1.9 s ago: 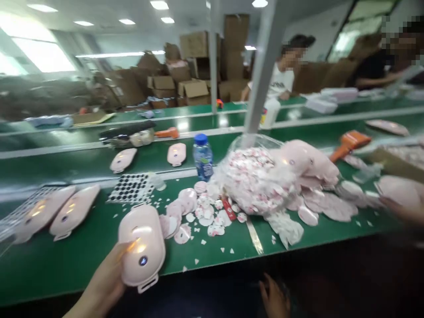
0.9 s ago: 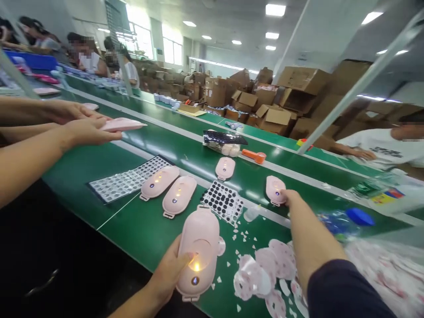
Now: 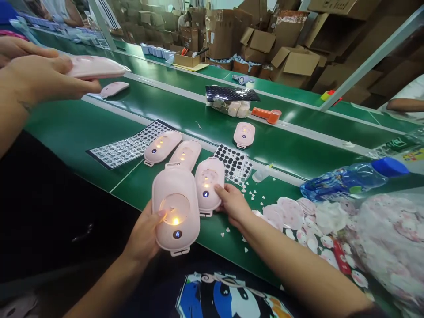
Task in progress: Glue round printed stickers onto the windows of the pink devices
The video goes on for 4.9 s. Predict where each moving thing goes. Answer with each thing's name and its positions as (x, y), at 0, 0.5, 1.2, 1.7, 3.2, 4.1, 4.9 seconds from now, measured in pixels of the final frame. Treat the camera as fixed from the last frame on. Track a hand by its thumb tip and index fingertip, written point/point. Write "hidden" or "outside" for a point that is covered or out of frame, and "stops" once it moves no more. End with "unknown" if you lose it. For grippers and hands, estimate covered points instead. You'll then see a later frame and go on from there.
pink device with lit window: (176, 209) (212, 214) (234, 211) (235, 217) (220, 228) (218, 231) (203, 229)
pink device with lit window: (209, 185) (220, 181) stops
round pink printed sticker: hidden hidden (276, 212) (295, 232) (281, 243) (283, 275) (255, 218)
left hand: (171, 206)/(169, 194) (211, 214)/(207, 199) (236, 208)/(228, 192) (238, 216)/(228, 193) (224, 227)/(218, 209) (217, 229)/(215, 212) (204, 225)/(200, 208)
right hand: (214, 182)/(213, 189) (266, 214)/(259, 208) (286, 210)/(276, 212) (304, 238)/(297, 237) (287, 247)/(283, 238) (293, 272)/(283, 275) (260, 223)/(253, 214)

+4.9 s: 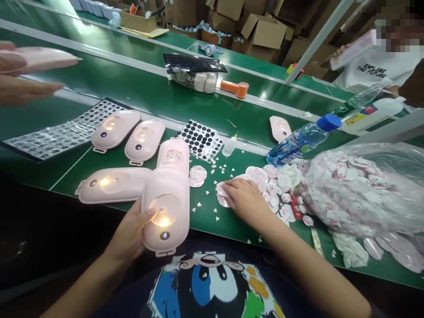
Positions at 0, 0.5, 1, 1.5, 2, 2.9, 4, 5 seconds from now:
pink device with lit window: (166, 210) (201, 197) (204, 195) (230, 194) (236, 200) (190, 193) (232, 191) (236, 185)
small glue bottle with yellow tip: (229, 147) (229, 147) (229, 147) (229, 147) (229, 147) (229, 147) (281, 220) (282, 212)
round pink printed sticker: (224, 192) (233, 189) (244, 185) (233, 196) (236, 206) (191, 189) (235, 208) (237, 203)
left hand: (163, 205)/(162, 191) (197, 193)/(197, 179) (201, 195)/(201, 179) (227, 202)/(222, 177) (233, 199)/(227, 182) (194, 192)/(184, 165) (237, 219)/(235, 174) (232, 213)/(230, 171)
right hand: (228, 195)/(222, 189) (230, 190)/(222, 192) (252, 189)/(243, 186) (243, 196)/(249, 207) (242, 210)/(264, 174) (235, 160)/(246, 141) (285, 227)/(272, 209) (289, 222)/(274, 203)

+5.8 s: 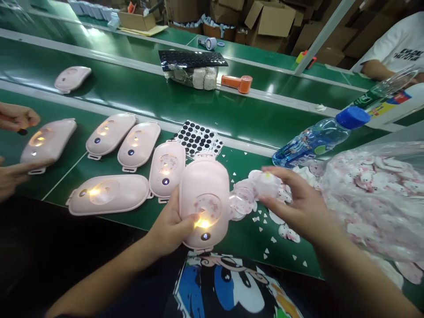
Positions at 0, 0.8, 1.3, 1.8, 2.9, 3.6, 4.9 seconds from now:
pink device with lit window: (204, 203) (191, 197) hidden hidden (193, 193) (240, 224) (206, 175)
small glue bottle with yellow tip: (265, 184) (235, 157) stops
round pink printed sticker: (207, 209) (193, 197) hidden hidden (193, 192) (244, 227) (205, 166)
small white cartoon sticker: hidden hidden hidden hidden (292, 214) (275, 243) (265, 240)
left hand: (202, 210)/(197, 178) (190, 200)/(184, 177) unknown
right hand: (261, 192)/(262, 173) (231, 216)/(224, 207) (323, 224)/(312, 216) (301, 227)/(287, 214) (294, 220)/(286, 209) (283, 252)/(271, 230) (266, 249)/(257, 230)

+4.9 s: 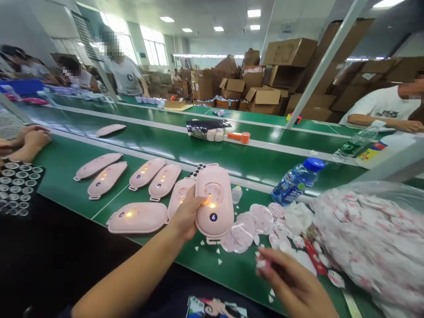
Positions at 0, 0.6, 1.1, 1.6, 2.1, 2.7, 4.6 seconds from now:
pink device with lit window: (214, 201) (236, 233) (237, 237) (236, 242) (237, 241) (238, 235) (241, 168)
sheet of black dot stickers: (199, 170) (199, 170) (199, 170) (199, 170) (199, 170) (199, 170) (210, 145)
small white cartoon sticker: (261, 262) (242, 237) (242, 239) (236, 245) (237, 244) (237, 239) hidden
left hand: (211, 197)/(208, 183) (237, 243)/(233, 215) (237, 256)/(231, 217) (229, 255)/(228, 216) (233, 251)/(231, 219) (242, 243)/(238, 221) (202, 137)/(203, 140)
right hand: (261, 270)/(254, 254) (241, 246)/(243, 236) (245, 250)/(241, 239) (248, 247)/(257, 212) (249, 247)/(257, 213) (248, 244)/(260, 210) unknown

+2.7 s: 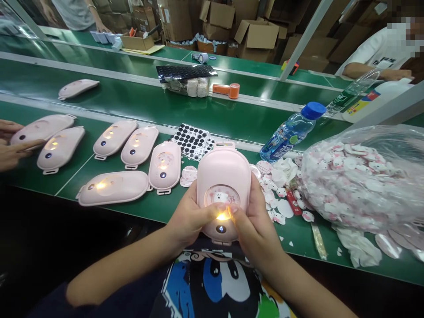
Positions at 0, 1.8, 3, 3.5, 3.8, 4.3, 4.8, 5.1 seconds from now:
pink device with lit window: (223, 194) (227, 124) stops
sheet of black dot stickers: (193, 141) (187, 100) hidden hidden hidden (43, 173) (54, 171) (64, 174)
left hand: (228, 203)/(223, 181) (173, 84)/(177, 89) unknown

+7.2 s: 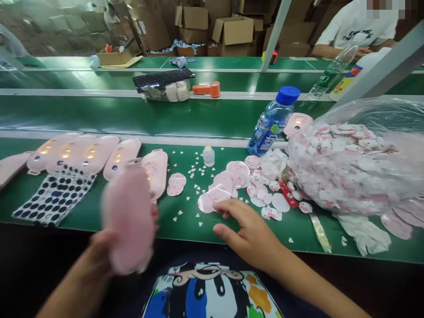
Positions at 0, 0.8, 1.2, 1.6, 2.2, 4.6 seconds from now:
pink device with lit window: (129, 217) (166, 185) (182, 193) (189, 193) (193, 201) (163, 212)
round pink printed sticker: hidden (220, 190) (217, 195) (183, 194) (183, 206) (162, 216)
left hand: (129, 221)/(162, 198) (158, 184)/(157, 173) (171, 193)/(169, 175) (180, 205)/(178, 177) (182, 205)/(183, 184) (168, 219)/(161, 196)
right hand: (215, 233)/(211, 211) (223, 198)/(217, 191) (223, 201)/(217, 202) (183, 219)/(181, 195) (193, 209)/(183, 195) (254, 199)/(249, 192)

